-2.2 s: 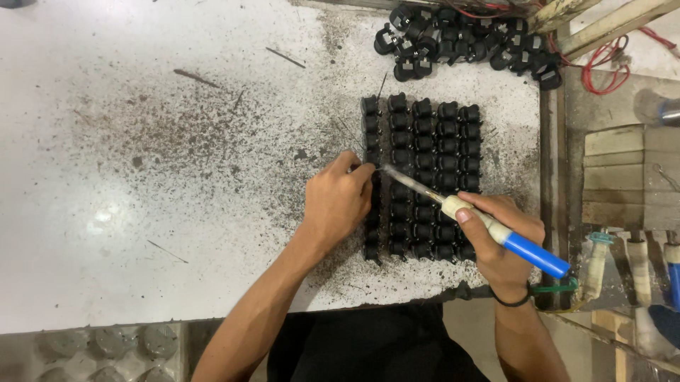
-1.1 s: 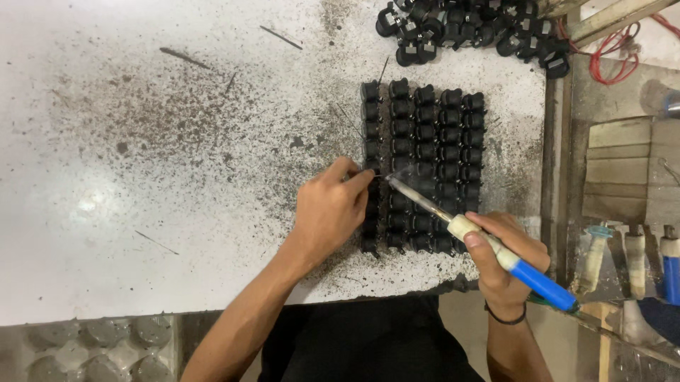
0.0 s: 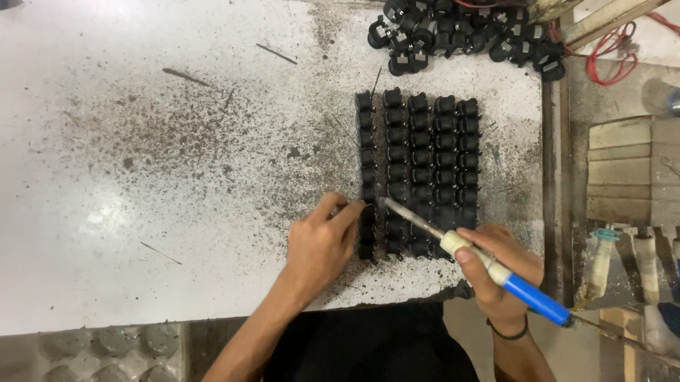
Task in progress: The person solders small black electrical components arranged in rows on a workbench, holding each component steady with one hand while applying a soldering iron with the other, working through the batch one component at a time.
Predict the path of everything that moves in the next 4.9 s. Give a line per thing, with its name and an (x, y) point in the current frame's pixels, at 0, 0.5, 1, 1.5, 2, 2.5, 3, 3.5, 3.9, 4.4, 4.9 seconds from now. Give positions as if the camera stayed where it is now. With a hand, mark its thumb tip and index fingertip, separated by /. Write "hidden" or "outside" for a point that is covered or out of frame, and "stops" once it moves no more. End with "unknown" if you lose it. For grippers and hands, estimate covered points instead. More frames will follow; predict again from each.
soldering iron with blue and cream handle: (476, 258) (469, 240) (468, 240) (478, 256) (475, 234) (477, 233) (494, 248) (481, 264) (477, 263) (497, 260) (477, 293)
thin solder wire: (368, 205) (374, 185) (376, 182) (368, 199) (376, 184) (380, 186) (366, 190) (379, 203) (381, 202) (353, 194) (376, 222)
left hand: (352, 212)/(358, 201) (360, 198)/(366, 183) (365, 196)/(371, 183) (355, 209)/(362, 195) (359, 206)/(366, 189) (360, 201)/(368, 189) (353, 206)/(359, 191) (366, 217)/(370, 206) (369, 217)/(374, 206) (351, 211)/(353, 200) (364, 234)/(369, 225)
right hand: (462, 247)/(467, 227) (452, 233)/(461, 212) (448, 232)/(458, 212) (467, 249)/(472, 229) (459, 226)/(466, 206) (455, 222)/(463, 206) (493, 238)/(494, 221) (463, 253)/(470, 235) (457, 247)/(464, 231) (477, 250)/(480, 228) (463, 285)/(470, 263)

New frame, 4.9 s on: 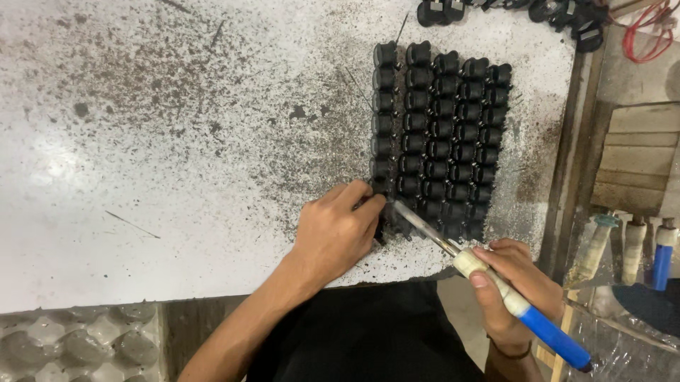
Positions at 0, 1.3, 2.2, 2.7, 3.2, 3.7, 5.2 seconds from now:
soldering iron with blue and cream handle: (489, 280) (487, 303) (480, 291) (482, 305) (476, 311) (484, 309) (457, 332)
thin solder wire: (387, 199) (380, 217) (384, 199) (380, 222) (385, 223) (380, 220) (381, 239)
left hand: (372, 211)/(379, 202) (363, 229)/(373, 214) (371, 209)/(377, 195) (365, 236)/(373, 220) (369, 236)/(377, 221) (369, 228)/(373, 217) (369, 252)/(376, 237)
right hand: (475, 271)/(483, 248) (477, 299)/(483, 276) (464, 281)/(474, 262) (470, 296)/(476, 274) (458, 297)/(470, 277) (466, 295)/(479, 277) (442, 318)/(454, 302)

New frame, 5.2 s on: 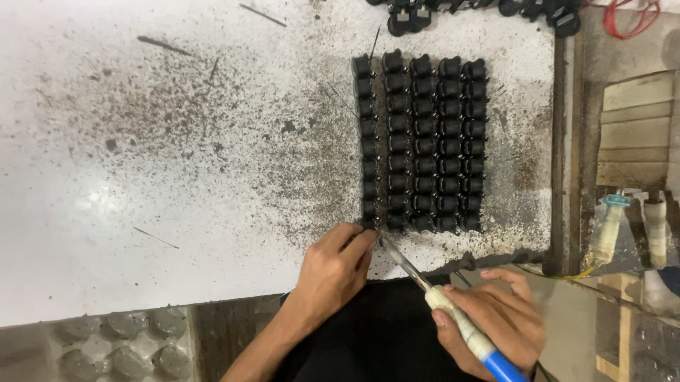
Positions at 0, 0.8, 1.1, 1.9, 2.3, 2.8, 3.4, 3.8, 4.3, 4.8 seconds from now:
soldering iron with blue and cream handle: (458, 320) (662, 296) (649, 241) (625, 223) stops
soldering iron with cream handle and green cord: (656, 225) (656, 225) (656, 225) (596, 255) (451, 218) (508, 221) (470, 262) (436, 263) stops
thin solder wire: (377, 236) hidden hidden hidden hidden hidden (358, 201) (366, 215) stops
left hand: (367, 249)/(371, 234) (441, 280)/(448, 275) (455, 276)/(457, 271) (479, 265)/(477, 260) (461, 243)/(470, 240) (209, 333)/(223, 330) (343, 210)/(349, 204) (355, 224)/(360, 217) (357, 221)/(363, 219) (363, 228)/(367, 217)
right hand: (442, 307)/(453, 290) outside/(677, 276) (641, 245)/(673, 230) (577, 250)/(595, 245) (435, 271)/(455, 252) (539, 233)/(508, 192) (475, 256)/(472, 236) (435, 261)/(430, 238) (435, 258)/(428, 238) (441, 259)/(435, 240)

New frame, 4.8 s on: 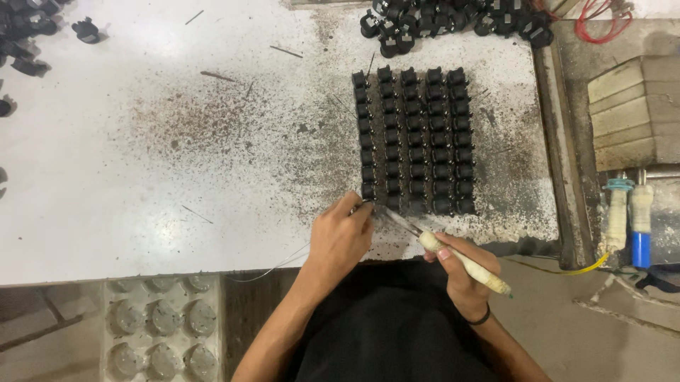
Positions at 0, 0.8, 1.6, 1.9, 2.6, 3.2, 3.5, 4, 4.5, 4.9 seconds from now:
soldering iron with cream handle and green cord: (442, 249) (444, 231) (431, 230) (438, 227) (437, 226) (437, 207) (434, 205) (439, 201) (432, 204) (463, 185)
thin solder wire: (373, 205) (377, 186) (374, 187) (373, 189) (376, 187) (374, 177) (375, 174) stops
left hand: (368, 216)/(371, 206) (359, 195)/(366, 185) (365, 195)/(369, 192) (365, 198)/(370, 193) (368, 196)/(371, 190) (363, 182)/(369, 174) (365, 181)/(370, 174) (364, 180)/(372, 174) (365, 180)/(370, 178) (363, 172)/(371, 167)
right hand: (444, 246)/(437, 229) (452, 226)/(446, 209) (439, 233)/(434, 216) (448, 231)/(442, 216) (444, 233)/(439, 219) (447, 219)/(443, 205) (447, 216)/(442, 202) (449, 213)/(445, 200) (449, 214)/(443, 200) (476, 197)/(468, 183)

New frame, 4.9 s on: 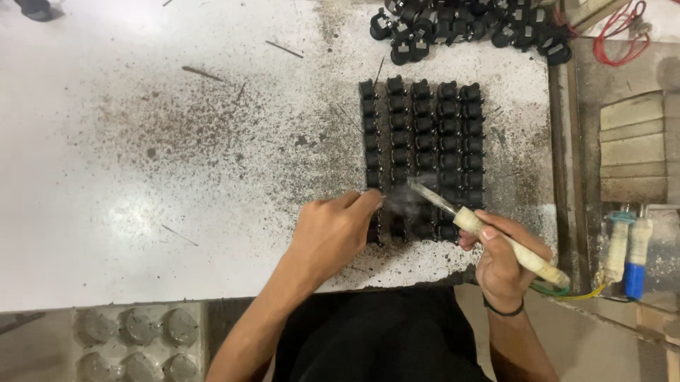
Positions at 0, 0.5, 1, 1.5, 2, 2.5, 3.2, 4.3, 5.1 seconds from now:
soldering iron with cream handle and green cord: (480, 228) (448, 221) (450, 218) (447, 219) (455, 217) (447, 198) (452, 195) (447, 178) (448, 177)
thin solder wire: (384, 197) (379, 177) (381, 173) (379, 177) (378, 171) (376, 156) (378, 158) (377, 130) (381, 138)
left hand: (368, 198)/(377, 192) (363, 190)/(372, 179) (364, 183)/(372, 180) (366, 183)/(373, 179) (372, 176)/(370, 179) (360, 162)/(375, 154) (367, 170)/(372, 164) (356, 135)/(376, 116) (366, 147)/(374, 143)
right hand: (484, 228)/(475, 212) (453, 220)/(448, 206) (458, 217)/(450, 203) (458, 216)/(452, 202) (467, 215)/(460, 199) (455, 198)/(450, 183) (457, 195)/(449, 181) (458, 177)/(450, 163) (460, 173)/(449, 162)

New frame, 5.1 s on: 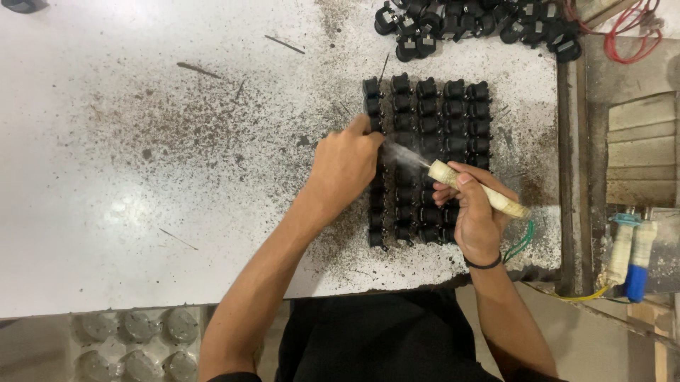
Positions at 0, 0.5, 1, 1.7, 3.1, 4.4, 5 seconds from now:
soldering iron with cream handle and green cord: (453, 179) (450, 178) (454, 178) (458, 158) (452, 156) (448, 137) (447, 136)
thin solder wire: (385, 138) (383, 137) (382, 139) (434, 24) (380, 116) (381, 97) (379, 100)
left hand: (368, 147)/(376, 143) (369, 148)/(374, 146) (371, 145)/(377, 145) (376, 79)/(392, 60) (373, 121)/(378, 117) (372, 98)/(373, 103) (373, 96)/(380, 94)
right hand: (465, 175)/(454, 163) (461, 173)/(452, 162) (465, 175)/(454, 162) (468, 155)/(457, 145) (460, 152)/(450, 140) (457, 128)/(444, 117) (456, 127)/(445, 113)

